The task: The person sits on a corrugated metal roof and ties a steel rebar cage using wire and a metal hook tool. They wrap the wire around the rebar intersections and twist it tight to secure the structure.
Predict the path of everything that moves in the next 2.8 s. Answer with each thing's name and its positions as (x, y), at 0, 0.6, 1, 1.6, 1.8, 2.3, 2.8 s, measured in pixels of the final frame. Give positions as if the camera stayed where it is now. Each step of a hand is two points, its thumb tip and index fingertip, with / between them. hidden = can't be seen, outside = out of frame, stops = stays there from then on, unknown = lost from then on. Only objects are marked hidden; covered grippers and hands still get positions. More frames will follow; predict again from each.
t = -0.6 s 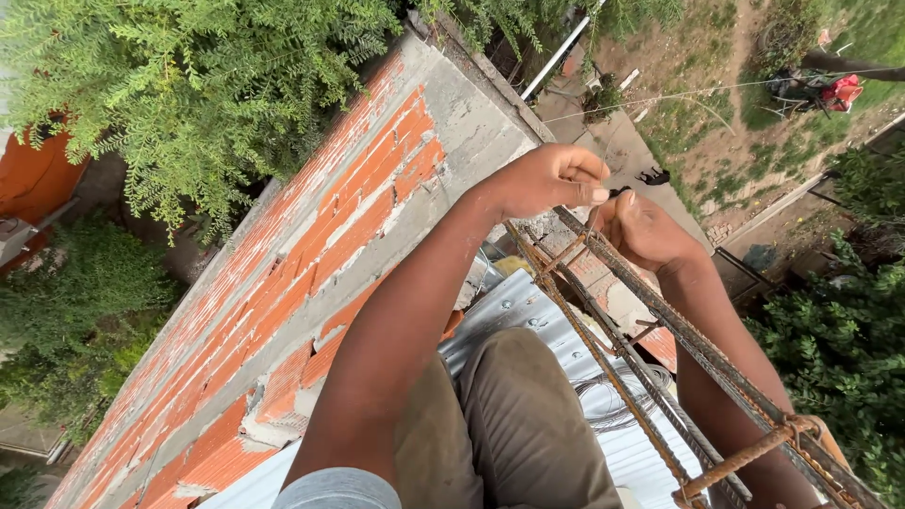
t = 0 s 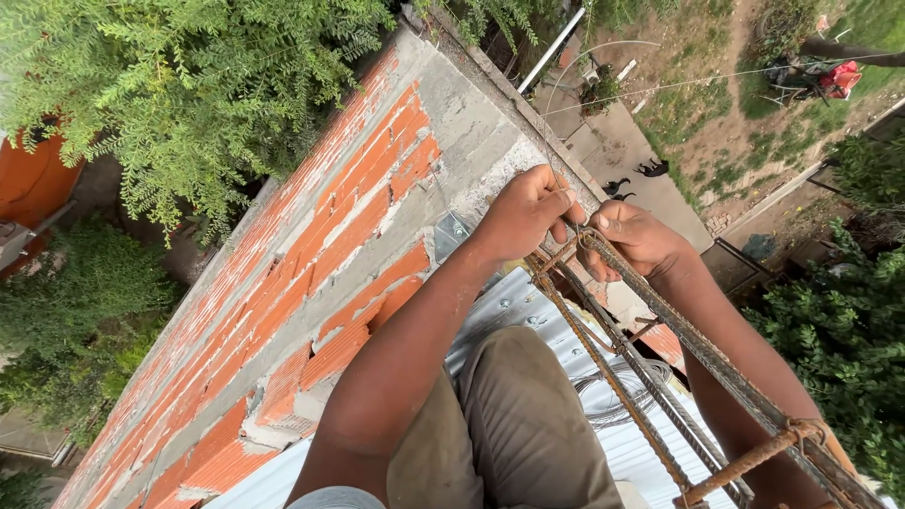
thin piece of tie wire: (560, 181) (603, 189) (589, 216) (617, 224) (617, 230) hidden hidden
left hand: (572, 193)/(573, 201) (595, 178)/(599, 192) (583, 185)/(592, 192) (619, 232)/(608, 238) (619, 231)/(610, 238) (403, 271)/(411, 268) (280, 474)/(283, 469)
right hand: (598, 219)/(591, 260) (596, 217)/(593, 258) (594, 216)/(594, 260) (634, 211)/(630, 206) (620, 230)/(604, 216) (630, 198)/(628, 188) (748, 400)/(758, 400)

